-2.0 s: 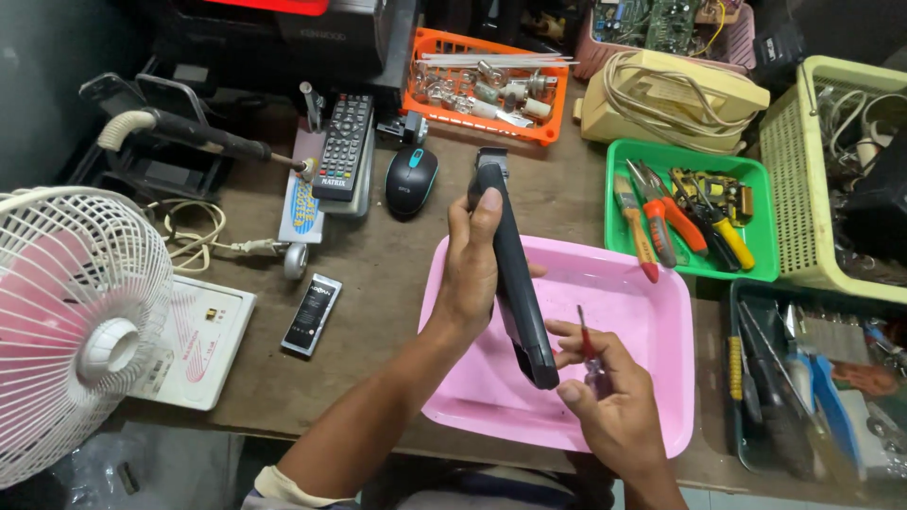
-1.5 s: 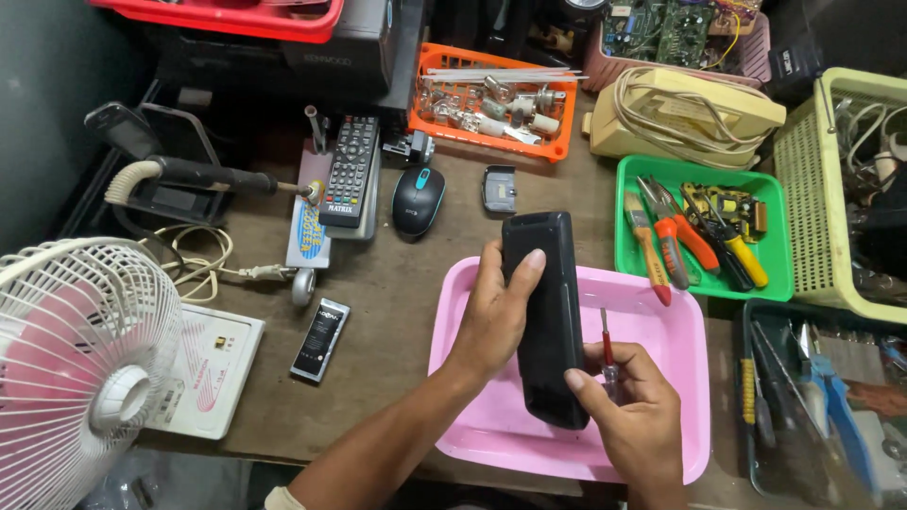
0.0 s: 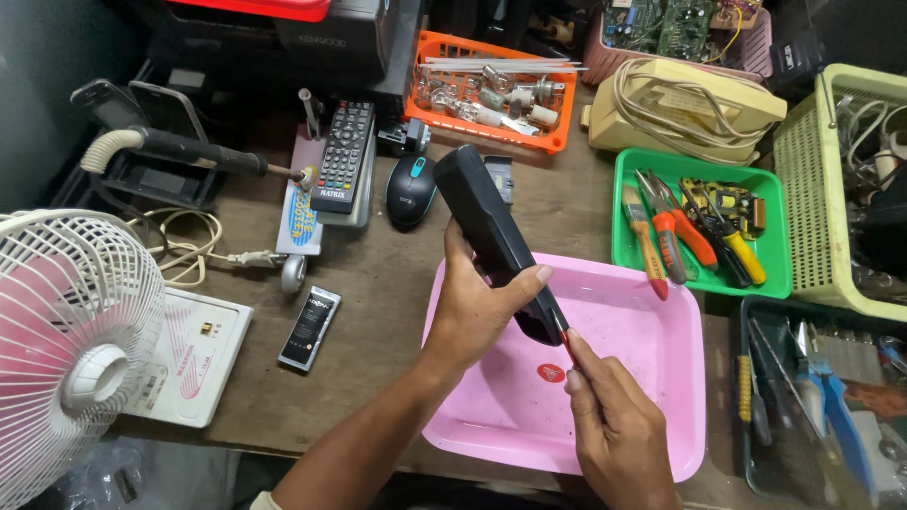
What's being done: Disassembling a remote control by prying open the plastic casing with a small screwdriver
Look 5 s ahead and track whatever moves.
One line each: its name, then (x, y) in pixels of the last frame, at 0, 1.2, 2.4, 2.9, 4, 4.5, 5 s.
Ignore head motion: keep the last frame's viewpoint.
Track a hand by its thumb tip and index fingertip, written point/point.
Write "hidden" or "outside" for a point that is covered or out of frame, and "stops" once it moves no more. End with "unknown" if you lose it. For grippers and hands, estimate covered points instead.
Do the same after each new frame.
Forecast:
black remote control: (500, 246) (504, 249) (503, 249) (504, 246) (503, 247) (537, 266) (556, 277)
small red screwdriver: (580, 361) (585, 362) (581, 362) (574, 357) (605, 349) (598, 332) hidden
left hand: (543, 268)/(490, 208) (546, 276)/(497, 217) (549, 282)/(486, 209) (549, 284)/(491, 207) (545, 273)/(493, 210) (568, 300)/(539, 230) (586, 335)/(562, 288)
right hand: (573, 381)/(570, 333) (581, 381)/(571, 333) (579, 383)/(573, 335) (576, 380)/(568, 329) (591, 374)/(593, 332) (580, 372)/(579, 341) (593, 367)/(577, 311)

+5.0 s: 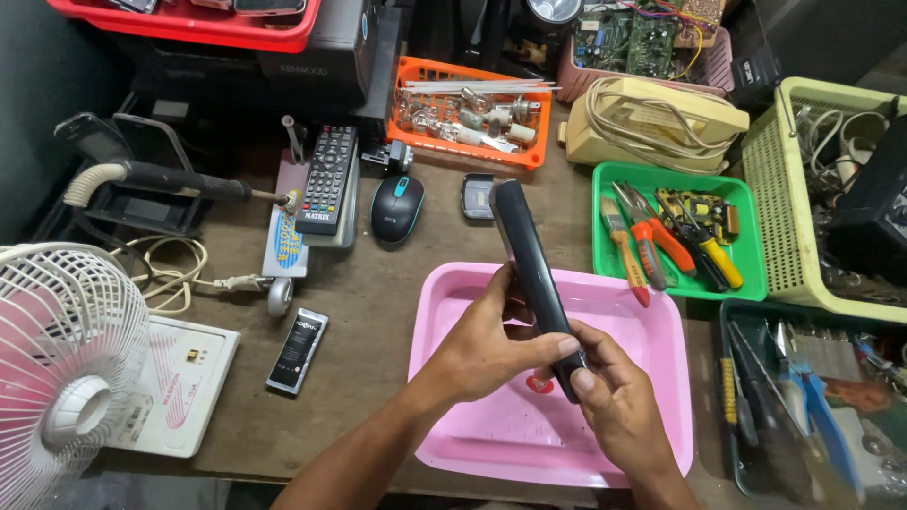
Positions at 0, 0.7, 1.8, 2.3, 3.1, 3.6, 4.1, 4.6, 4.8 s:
black remote control: (539, 288) (546, 291) (559, 282) (546, 282) (500, 285) (496, 284) stops
small red screwdriver: hidden hidden hidden (599, 335) (584, 338) (559, 381) (559, 387) stops
left hand: (569, 344)/(545, 299) (569, 344)/(555, 298) (547, 309)/(548, 282) (562, 323)/(540, 291) (522, 308)/(511, 277) (523, 319)/(503, 266) (524, 316)/(497, 260) stops
right hand: (578, 374)/(561, 321) (568, 377)/(558, 324) (599, 361)/(584, 339) (547, 375)/(596, 311) (593, 360)/(584, 339) (573, 403)/(557, 374) (567, 415)/(557, 370) stops

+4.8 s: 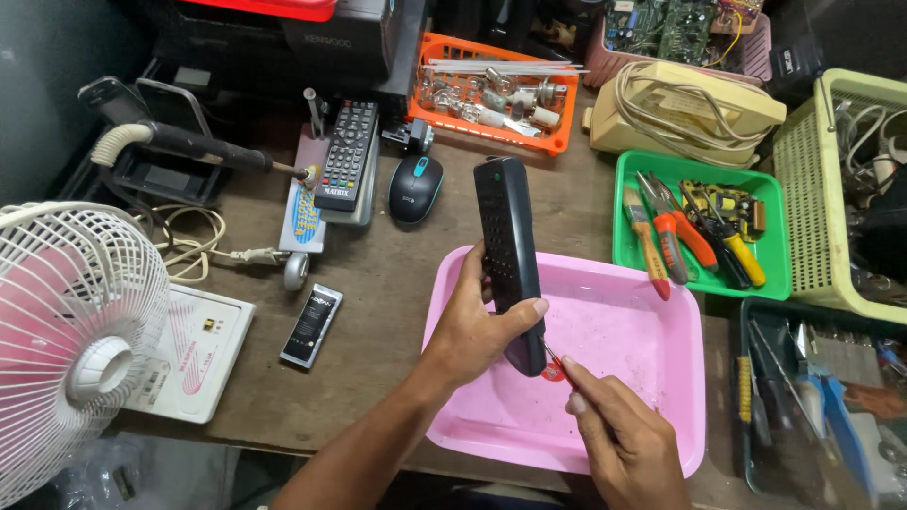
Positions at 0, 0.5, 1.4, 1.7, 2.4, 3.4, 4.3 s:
black remote control: (512, 266) (511, 266) (509, 261) (509, 263) (517, 259) (524, 270) (492, 261)
small red screwdriver: (570, 378) (569, 375) (574, 377) (574, 379) (575, 379) (556, 379) (576, 357)
left hand: (541, 303)/(516, 247) (545, 302)/(522, 260) (545, 303)/(508, 237) (547, 305)/(509, 239) (554, 315)/(501, 240) (551, 305)/(520, 276) (500, 261)/(499, 265)
right hand: (577, 405)/(566, 360) (573, 400)/(566, 359) (576, 399)/(569, 357) (578, 402)/(570, 357) (577, 403)/(566, 357) (559, 397)/(543, 351) (559, 366)/(546, 354)

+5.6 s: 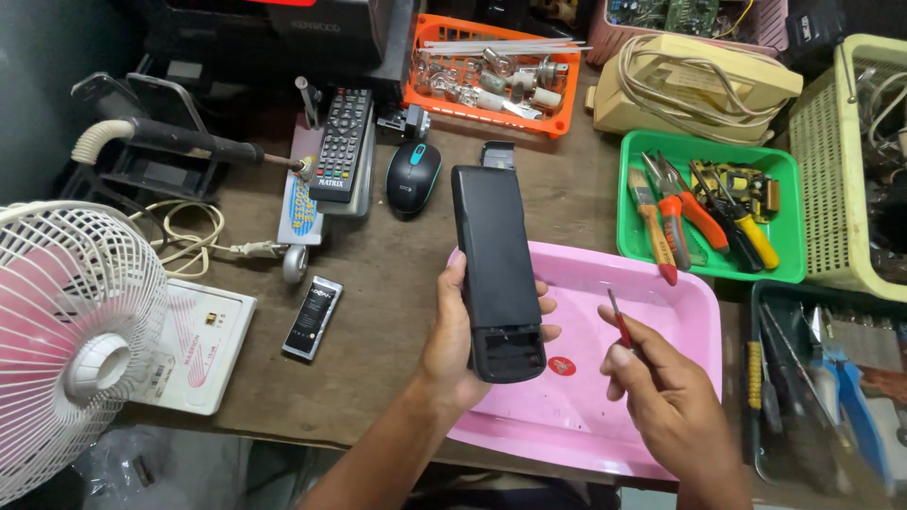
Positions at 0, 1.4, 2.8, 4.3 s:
black remote control: (497, 273) (536, 284) (525, 281) (495, 257)
small red screwdriver: (625, 333) (612, 337) (587, 345) (562, 359)
left hand: (453, 253)/(536, 275) (572, 342)/(562, 313) (545, 321)/(539, 280) (531, 300)/(480, 229)
right hand: (618, 351)/(604, 308) (588, 362)/(572, 342) (563, 375)/(560, 332) (565, 373)/(554, 338)

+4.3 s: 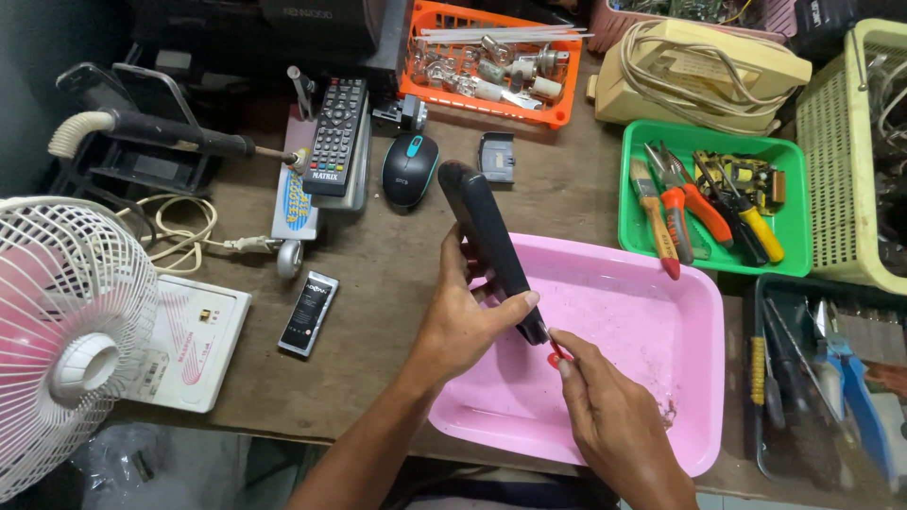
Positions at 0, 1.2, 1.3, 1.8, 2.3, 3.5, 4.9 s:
black remote control: (495, 252) (488, 257) (488, 257) (487, 253) (487, 253) (487, 252) (548, 281)
small red screwdriver: (563, 356) (559, 354) (559, 354) (555, 350) (558, 350) hidden (641, 310)
left hand: (531, 296)/(479, 223) (521, 280)/(484, 246) (521, 281)/(483, 247) (526, 280)/(484, 244) (528, 282)/(484, 242) (532, 285)/(487, 242) (557, 319)/(523, 243)
right hand: (566, 370)/(554, 334) (559, 368)/(547, 327) (558, 368)/(546, 327) (560, 364)/(548, 320) (561, 355)/(543, 321) (561, 362)/(545, 313) (593, 346)/(621, 300)

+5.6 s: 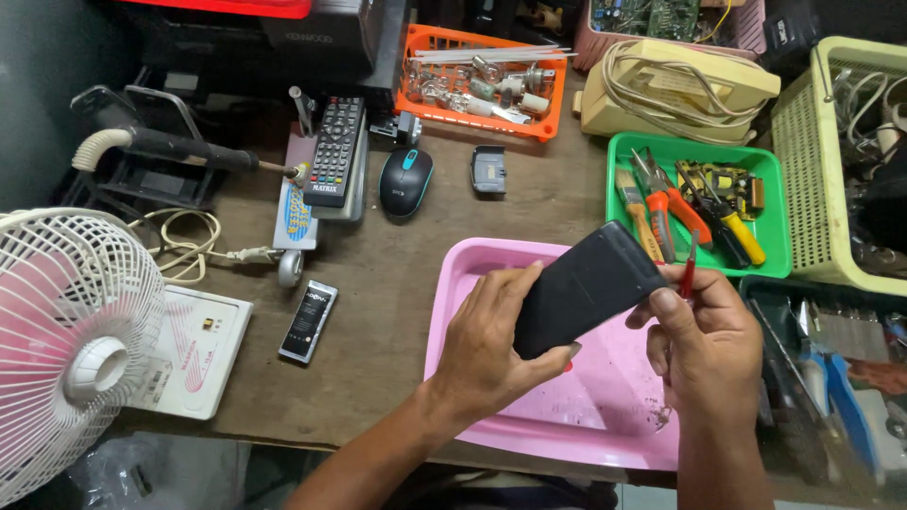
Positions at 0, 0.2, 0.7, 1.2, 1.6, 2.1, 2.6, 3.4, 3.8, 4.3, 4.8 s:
black remote control: (584, 292) (575, 322) (587, 341) (607, 316) (610, 301) (565, 338) (512, 325) (512, 312) (526, 311) stops
small red screwdriver: (687, 278) (667, 272) (664, 296) (682, 304) (691, 301) (652, 311) (638, 318) (580, 411) (587, 419) (597, 422) (595, 420)
left hand: (570, 348)/(538, 264) (574, 357)/(564, 294) (560, 325)/(584, 333) (527, 330)/(558, 331) (549, 393)/(541, 312) (570, 412)/(499, 298) (547, 354)/(479, 291) (549, 358)/(488, 308) (562, 374)/(511, 330) (580, 378)/(543, 342) (576, 378)/(539, 341)
right hand: (661, 292)/(663, 275) (643, 290)/(644, 259) (651, 268)/(641, 256) (679, 251)/(663, 243) (702, 253)/(666, 242) (636, 323)/(621, 305) (630, 331)/(613, 309) (586, 445)/(569, 385) (609, 454)/(585, 398) (612, 464)/(596, 404) (607, 464)/(590, 403)

